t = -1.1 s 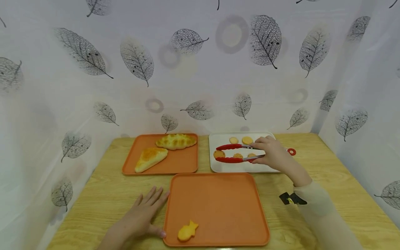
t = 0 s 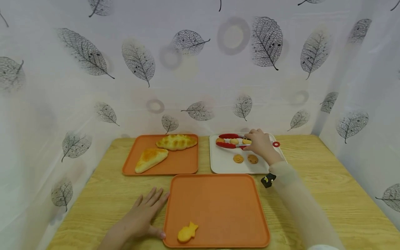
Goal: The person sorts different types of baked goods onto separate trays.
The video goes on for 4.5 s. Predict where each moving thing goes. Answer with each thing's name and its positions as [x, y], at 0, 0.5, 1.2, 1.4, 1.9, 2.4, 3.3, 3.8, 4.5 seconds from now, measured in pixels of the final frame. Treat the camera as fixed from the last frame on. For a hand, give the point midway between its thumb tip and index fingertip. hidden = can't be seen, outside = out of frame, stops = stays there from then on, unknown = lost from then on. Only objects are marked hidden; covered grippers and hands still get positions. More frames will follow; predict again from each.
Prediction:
red-tipped metal tongs: [239, 141] [238, 141] [240, 144] [240, 149] [241, 166] [233, 189] [220, 213] [216, 214] [217, 209]
yellow fish-shaped cookie: [187, 233] [187, 233] [187, 233] [187, 233] [187, 233] [187, 233] [187, 233] [187, 230] [189, 222]
right hand: [244, 143] [242, 143] [244, 146] [244, 150] [245, 168] [237, 189] [224, 211] [220, 214] [221, 209]

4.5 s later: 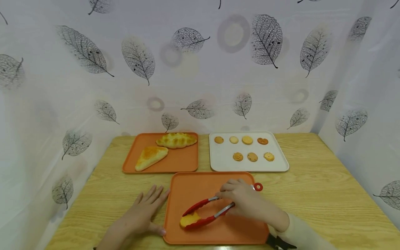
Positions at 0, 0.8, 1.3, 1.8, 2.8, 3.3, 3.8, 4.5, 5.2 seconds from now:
red-tipped metal tongs: [216, 206] [229, 178] [237, 159] [245, 150] [244, 156] [244, 155] [245, 153] [268, 150] [303, 171]
yellow fish-shaped cookie: [189, 219] [200, 183] [209, 160] [218, 148] [223, 155] stops
right hand: [220, 206] [233, 179] [242, 162] [248, 152] [249, 158] [248, 158] [250, 155] [273, 153] [308, 176]

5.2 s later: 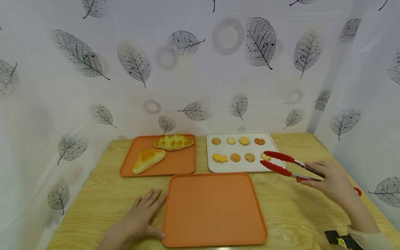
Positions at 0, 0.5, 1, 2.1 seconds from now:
red-tipped metal tongs: [299, 170] [305, 191] [309, 194] [314, 195]
right hand: [304, 175] [311, 196] [314, 198] [319, 196]

